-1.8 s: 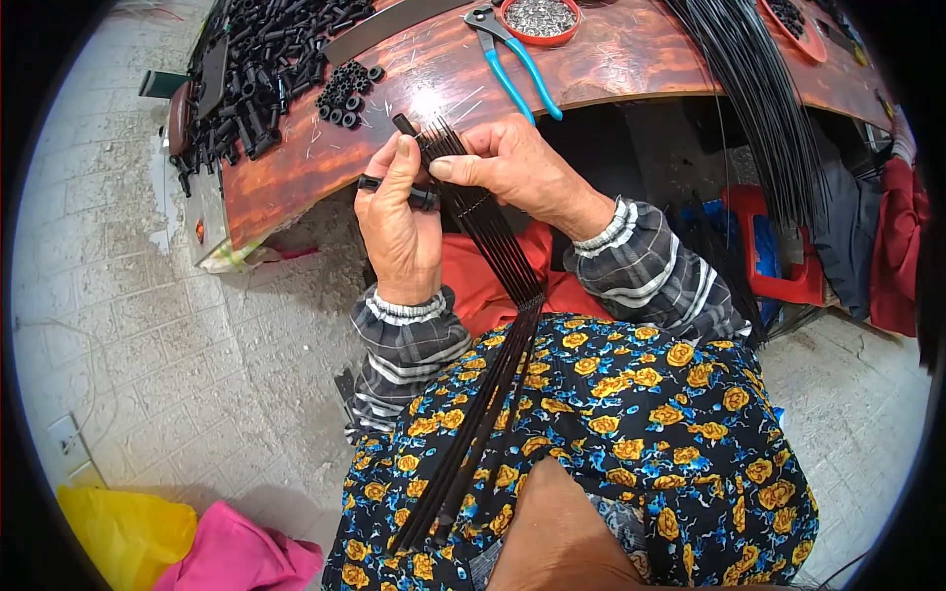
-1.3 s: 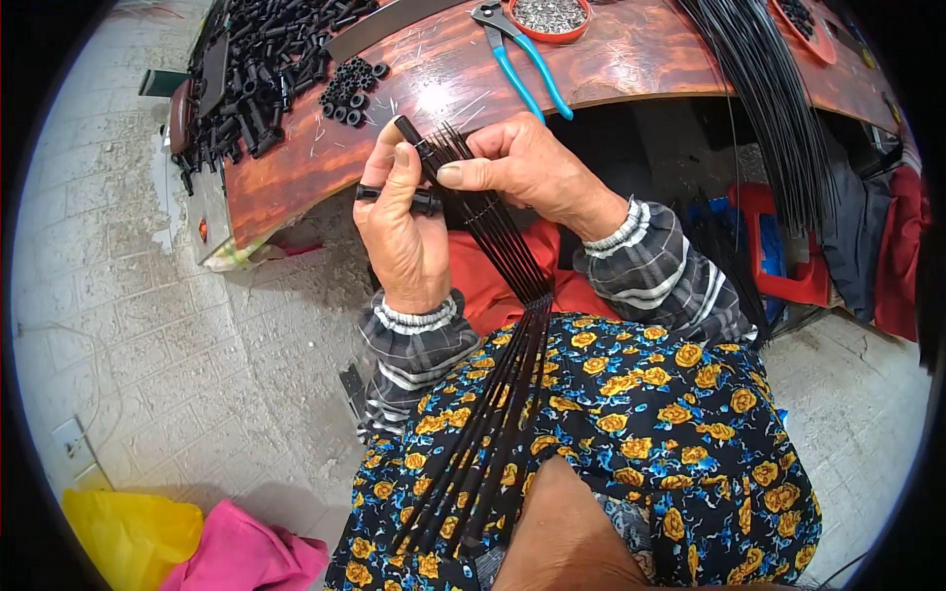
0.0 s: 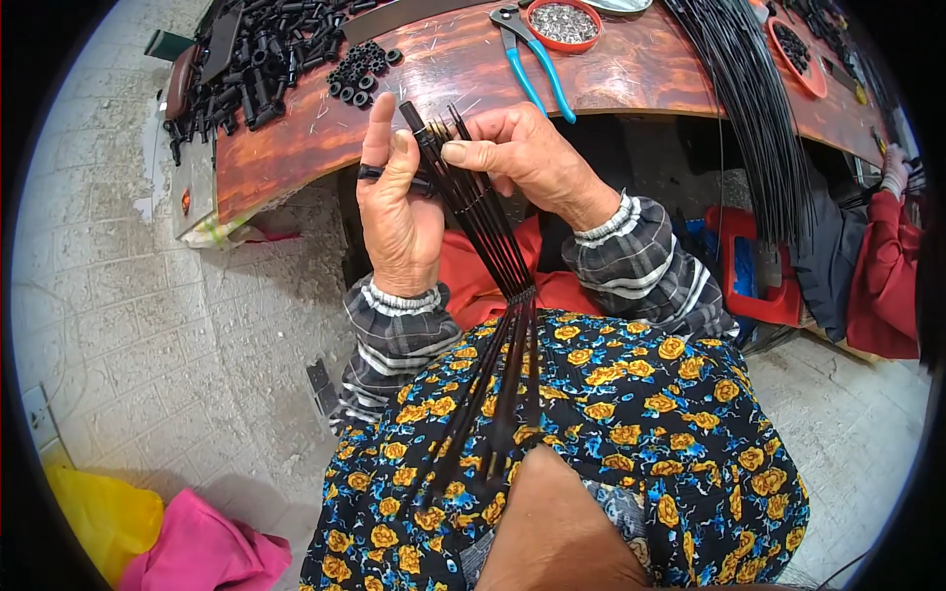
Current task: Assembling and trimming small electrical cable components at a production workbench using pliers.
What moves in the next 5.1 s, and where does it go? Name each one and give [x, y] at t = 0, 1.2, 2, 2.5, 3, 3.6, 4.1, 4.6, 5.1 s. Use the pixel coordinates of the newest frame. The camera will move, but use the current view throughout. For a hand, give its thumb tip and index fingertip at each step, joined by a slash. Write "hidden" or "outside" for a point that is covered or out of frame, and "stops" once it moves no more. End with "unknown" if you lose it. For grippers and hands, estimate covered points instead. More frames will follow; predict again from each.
black plastic runner sleeve: [396, 179] [391, 183] [414, 77] [426, 74] [429, 71] [431, 75] [431, 82] stops
left hand: [401, 135]/[391, 96] [382, 137]/[398, 119] [395, 61]/[422, 43] [434, 68]/[442, 56] [426, 72]/[442, 49] [423, 78]/[448, 50] [412, 62]/[441, 27] [438, 129]/[451, 70] [448, 133]/[457, 74]
right hand: [449, 148]/[457, 169] [482, 140]/[461, 119] [469, 145]/[451, 134] [467, 147]/[454, 137] [467, 142]/[454, 131] [471, 141]/[461, 137] [469, 144]/[455, 136] stops

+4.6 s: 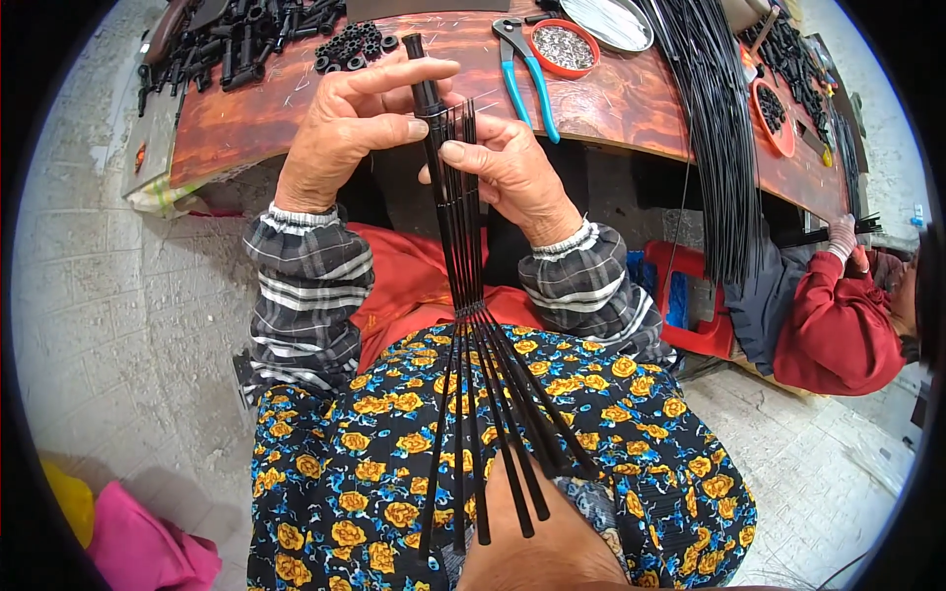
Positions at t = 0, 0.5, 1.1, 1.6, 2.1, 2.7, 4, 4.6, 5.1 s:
bundle of black umbrella ribs: [469, 306] [469, 304] [482, 298] [488, 297] [491, 301] [493, 305] [411, 174] [412, 183] [406, 180]
black plastic runner sleeve: [421, 77] [422, 78] [411, 84] [415, 90] [412, 89] [407, 90] [382, 46] [380, 69] [375, 65]
left hand: [423, 124]/[451, 67] [431, 130]/[455, 73] [421, 124]/[443, 74] [416, 124]/[421, 54] [410, 146]/[422, 66] [403, 149]/[389, 54] [410, 83]/[405, 67] [385, 95]/[377, 79] [380, 97]/[378, 78]
right hand: [448, 143]/[429, 132] [449, 143]/[429, 130] [434, 147]/[414, 136] [436, 147]/[414, 139] [437, 153]/[413, 132] [431, 160]/[402, 140] [396, 125]/[396, 66] [404, 140]/[425, 154] [403, 131]/[411, 148]

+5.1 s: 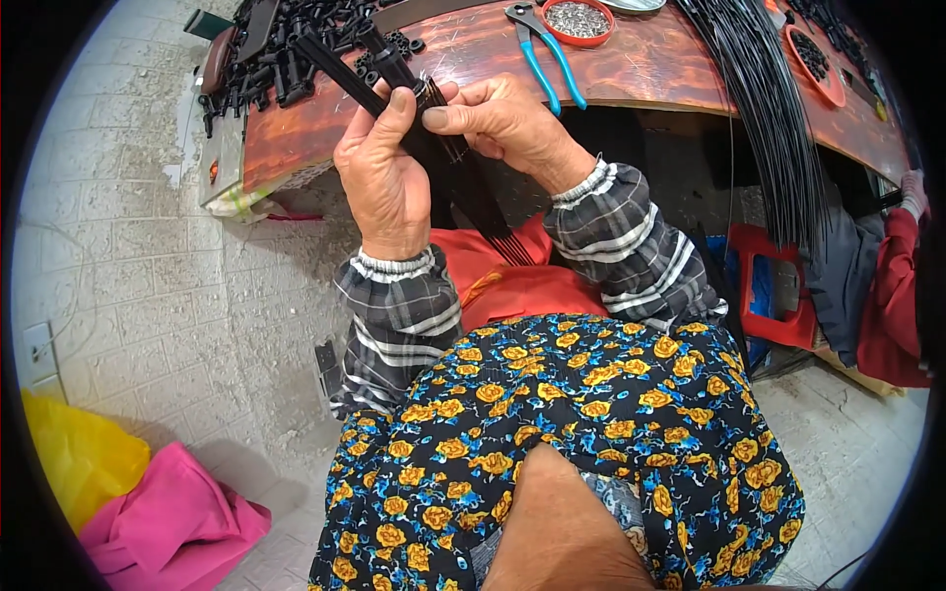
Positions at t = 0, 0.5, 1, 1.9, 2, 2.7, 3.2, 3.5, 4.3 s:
bundle of black umbrella ribs: [439, 160] [438, 157] [440, 154] [418, 173] [417, 175] [403, 179] [392, 163] [397, 158] [422, 162]
black plastic runner sleeve: [392, 66] [387, 62] [388, 57] [346, 84] [345, 84] [341, 96] [337, 91] [345, 90] [386, 92]
left hand: [399, 91]/[397, 76] [398, 80]/[388, 71] [400, 71]/[401, 66] [355, 100]/[377, 86] [351, 100]/[373, 86] [335, 115]/[363, 94] [324, 112]/[363, 100] [328, 108]/[366, 95] [362, 126]/[445, 97]
right hand: [428, 117]/[444, 133] [413, 117]/[451, 140] [416, 111]/[455, 136] [393, 146]/[425, 155] [392, 146]/[422, 152] [375, 152]/[414, 158] [378, 134]/[414, 147] [387, 126]/[413, 131] [434, 147]/[430, 134]

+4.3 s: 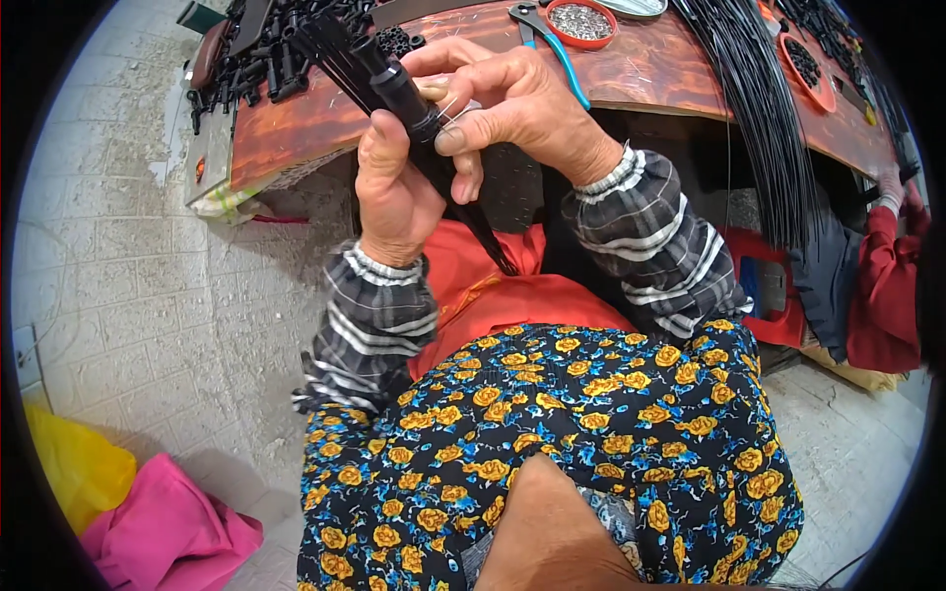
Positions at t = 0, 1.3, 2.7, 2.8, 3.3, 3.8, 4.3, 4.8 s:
bundle of black umbrella ribs: [429, 160] [404, 157] [389, 145] [390, 144] [407, 155] [424, 146] [430, 132] [448, 156]
black plastic runner sleeve: [395, 86] [360, 92] [346, 96] [348, 95] [363, 96] [387, 84] [398, 78] [414, 108]
blue-handled pliers: [544, 44] [544, 44] [539, 60] [538, 59] [498, 129] [502, 116] [546, 150] [567, 137]
left hand: [369, 119]/[454, 94] [346, 114]/[402, 79] [320, 118]/[400, 82] [311, 119]/[402, 82] [324, 99]/[413, 71] [347, 95]/[447, 76] [452, 119]/[456, 93] [472, 136]/[466, 89]
right hand: [442, 145]/[437, 131] [426, 120]/[426, 137] [562, 103]/[567, 68] [568, 98]/[567, 63] [529, 152]/[503, 118] [534, 123]/[504, 72] [571, 206]/[554, 185] [581, 156]/[602, 135]

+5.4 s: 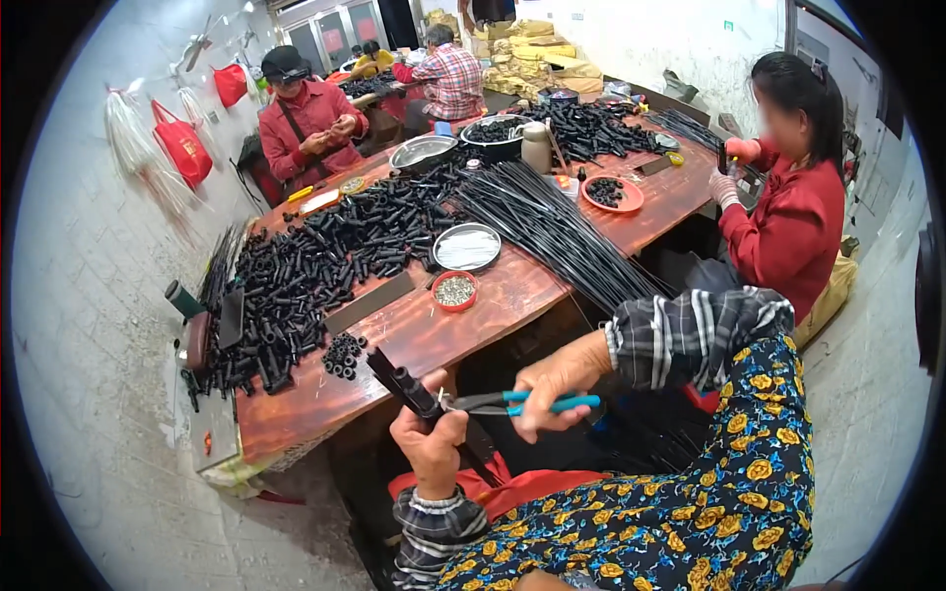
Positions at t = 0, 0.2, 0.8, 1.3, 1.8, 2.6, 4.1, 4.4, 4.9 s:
bundle of black umbrella ribs: [439, 418] [433, 414] [408, 403] [408, 424] [399, 418] [397, 418] [387, 421] [388, 417] [376, 426]
black plastic runner sleeve: [415, 392] [404, 385] [384, 383] [373, 383] [362, 382] [356, 377] [346, 381] [345, 375] [337, 394]
blue-handled pliers: [513, 403] [485, 376] [484, 393] [450, 376] [446, 380] [449, 380] [392, 361] [390, 364] [434, 372]
left hand: [460, 411]/[444, 386] [453, 399]/[436, 379] [415, 395]/[419, 380] [338, 388]/[403, 370] [333, 390]/[407, 369] [334, 390]/[402, 371] [328, 402]/[371, 367] [337, 392]/[377, 371] [322, 408]/[365, 372]
right hand: [523, 435]/[538, 428] [508, 399]/[511, 370] [528, 408]/[522, 399] [484, 379]/[445, 348] [483, 373]/[449, 351] [472, 384]/[467, 372] [381, 401]/[374, 394] [381, 395]/[371, 386] [460, 379]/[430, 361]

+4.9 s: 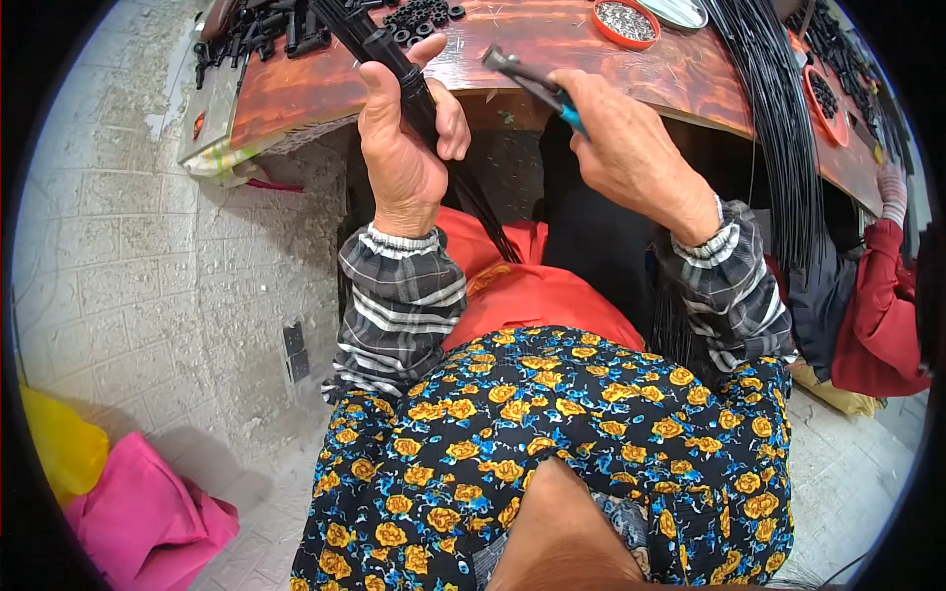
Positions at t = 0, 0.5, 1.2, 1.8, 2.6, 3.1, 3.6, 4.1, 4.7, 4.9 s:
bundle of black umbrella ribs: [427, 126] [429, 126] [443, 118] [436, 120] [457, 125] [465, 123] [489, 139] [479, 133] [465, 126] [469, 127]
black plastic runner sleeve: [389, 59] [394, 53] [408, 45] [402, 51] [451, 71] [460, 70] [491, 79] [460, 67] [441, 63] [444, 60]
blue-handled pliers: [550, 93] [528, 79] [531, 80] [519, 98] [592, 134] [603, 155] [623, 176] [591, 140] [569, 124] [574, 112]
left hand: [351, 72]/[450, 45] [362, 73]/[456, 48] [377, 63]/[470, 47] [371, 72]/[456, 54] [505, 133]/[504, 68] [518, 133]/[518, 71] [544, 146]/[548, 85] [414, 67]/[542, 84] [395, 64]/[516, 77] [394, 58]/[523, 68]
right hand: [579, 123]/[555, 76] [592, 93]/[525, 32] [586, 102]/[542, 37] [550, 111]/[538, 70] [628, 191]/[604, 165] [635, 207]/[608, 186] [658, 246]/[627, 197] [632, 197]/[597, 161] [612, 157]/[578, 80] [618, 138]/[589, 61]

